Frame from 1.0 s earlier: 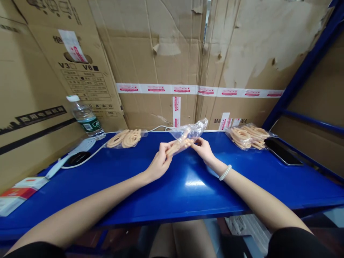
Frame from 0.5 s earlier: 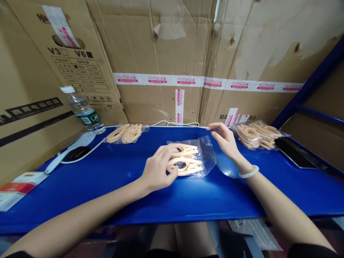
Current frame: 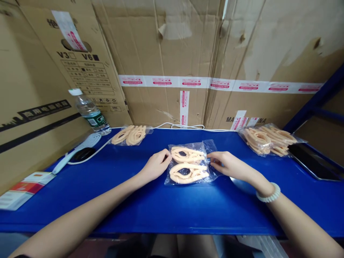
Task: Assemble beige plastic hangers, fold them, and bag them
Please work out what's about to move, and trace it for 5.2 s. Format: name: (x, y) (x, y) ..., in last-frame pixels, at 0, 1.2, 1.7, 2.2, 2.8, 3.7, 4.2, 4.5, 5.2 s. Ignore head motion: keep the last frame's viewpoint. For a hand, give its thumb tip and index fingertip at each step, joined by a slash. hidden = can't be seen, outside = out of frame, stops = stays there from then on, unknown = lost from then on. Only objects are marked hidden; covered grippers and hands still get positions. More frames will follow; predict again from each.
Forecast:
clear plastic bag: (191, 163) (196, 142) (193, 136) (165, 126) (143, 117) (131, 131) stops
beige folding hanger: hidden hidden (221, 171) (222, 168) (222, 167) (219, 160) (214, 142) (214, 138) (209, 136)
beige folding hanger: hidden (196, 152) (193, 153) (190, 156) (184, 159) (188, 161) (195, 141) (197, 137) (194, 138)
beige folding hanger: hidden hidden hidden hidden (189, 145) (187, 141) (184, 131) stops
beige folding hanger: hidden (208, 146) (205, 148) (205, 153) (205, 153) (204, 154) (205, 137) (207, 134) (203, 134)
left hand: (173, 156)/(170, 162) (202, 122)/(197, 125) (200, 117)/(194, 118) unknown
right hand: (211, 163)/(204, 160) (203, 158)/(204, 144) (206, 153)/(206, 141) (208, 151)/(208, 145) (209, 148)/(206, 147) (216, 168)/(214, 152) (214, 146)/(212, 140) (217, 142)/(216, 139) (223, 137)/(221, 135)

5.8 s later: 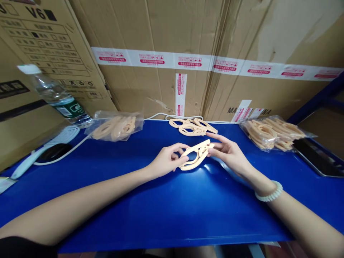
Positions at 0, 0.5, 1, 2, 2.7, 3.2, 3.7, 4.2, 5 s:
beige folding hanger: (194, 156) (192, 150) (182, 144) (182, 171) (181, 177) (181, 179) (181, 180) (181, 159) (183, 158)
beige hanger end piece: hidden hidden hidden (219, 154) (219, 160) (221, 171) (225, 179) (219, 145) (218, 150)
left hand: (190, 158)/(190, 149) (187, 150)/(181, 146) (181, 144)/(176, 142) (197, 162)/(196, 158) (196, 163)/(198, 167) (196, 165)/(193, 174) (198, 165)/(192, 175) (185, 142)/(190, 141) (189, 145)/(191, 138)
right hand: (208, 150)/(205, 133) (208, 148)/(206, 147) (207, 150)/(208, 151) (201, 159)/(200, 156) (204, 161)/(199, 163) (207, 164)/(199, 168) (208, 165)/(198, 169) (219, 149)/(215, 141) (198, 171)/(188, 165)

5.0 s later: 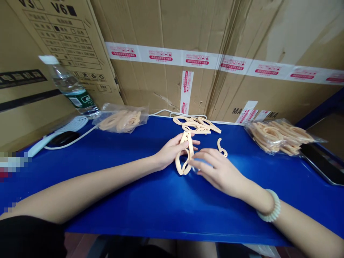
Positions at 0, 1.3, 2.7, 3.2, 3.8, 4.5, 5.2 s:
beige folding hanger: (184, 154) (188, 152) (184, 149) (184, 148) (189, 152) (189, 152) (184, 164)
curved beige hanger arm: hidden (217, 153) (210, 148) (216, 149) (215, 146) stops
beige hanger hook: hidden hidden hidden hidden hidden (197, 171) (180, 174)
left hand: (191, 141)/(194, 135) (192, 143)/(191, 148) (186, 138)/(189, 141) (188, 146)/(189, 140) (190, 153)/(192, 143) (187, 153)/(192, 148) (189, 160)/(193, 152)
right hand: (200, 167)/(190, 160) (204, 164)/(204, 171) (220, 153)/(215, 150) (218, 158)/(212, 155) (201, 171)/(190, 162) (207, 168)/(199, 150) (201, 161)/(198, 165)

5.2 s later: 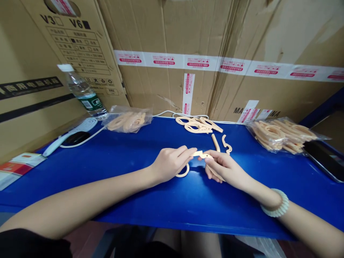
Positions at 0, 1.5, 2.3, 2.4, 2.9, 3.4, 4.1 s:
beige folding hanger: (187, 161) (174, 163) (180, 156) (182, 156) (187, 154) (180, 152) (174, 150)
beige hanger end piece: (206, 157) (228, 138) (225, 148) stops
beige hanger hook: (183, 171) (185, 163) (191, 151) (192, 150) (208, 149) (209, 155) (206, 152)
left hand: (192, 157)/(195, 150) (186, 140)/(187, 146) (177, 137)/(177, 140) (180, 136)/(178, 140) (183, 140)/(175, 128) (195, 168)/(193, 169) (192, 165)/(188, 169)
right hand: (203, 157)/(200, 162) (227, 134)/(227, 137) (222, 146)/(214, 142) (210, 156)/(203, 144) (199, 170)/(198, 165) (197, 173)/(198, 169) (199, 167)/(197, 164)

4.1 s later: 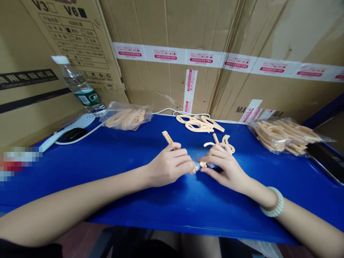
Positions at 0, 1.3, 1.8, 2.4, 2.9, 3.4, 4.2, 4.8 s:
beige folding hanger: (175, 149) (178, 138) stops
beige folding hanger: (199, 128) (199, 128) (199, 128) (199, 128) (199, 128) (199, 128) (201, 127) (205, 117)
beige hanger hook: (207, 152) (200, 143) stops
left hand: (194, 165)/(189, 169) (184, 158)/(184, 154) (186, 159)/(187, 157) (185, 159)/(186, 158) (186, 159)/(185, 158) (186, 157)/(186, 155) (195, 132)/(202, 121) (199, 126)/(201, 115)
right hand: (200, 168)/(198, 164) (218, 151)/(213, 152) (226, 153)/(225, 153) (231, 152)/(229, 149) (232, 153)/(229, 149) (228, 141)/(227, 142) (235, 134)/(233, 137) (233, 134)/(231, 130)

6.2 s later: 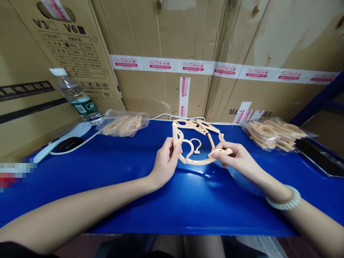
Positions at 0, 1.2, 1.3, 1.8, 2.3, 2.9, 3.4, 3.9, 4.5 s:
beige folding hanger: (188, 150) (188, 183) (187, 183) (186, 185) (186, 186) (182, 174) (182, 173) (185, 172) (192, 160)
beige hanger end piece: (221, 152) (225, 155) (225, 156) (225, 163) (228, 175) (232, 130) (230, 145) stops
left hand: (179, 144)/(179, 149) (201, 167)/(198, 164) (201, 167)/(200, 166) (198, 165)/(197, 173) (198, 165)/(196, 174) (200, 158)/(199, 167) (196, 153)/(197, 161) (198, 150)/(200, 154) (193, 152)/(194, 160)
right hand: (211, 153)/(216, 158) (206, 164)/(207, 163) (205, 164)/(205, 162) (209, 164)/(202, 168) (209, 169)/(203, 173) (228, 138)/(225, 135) (231, 141)/(228, 139) (194, 194)/(189, 190) (199, 174)/(197, 177)

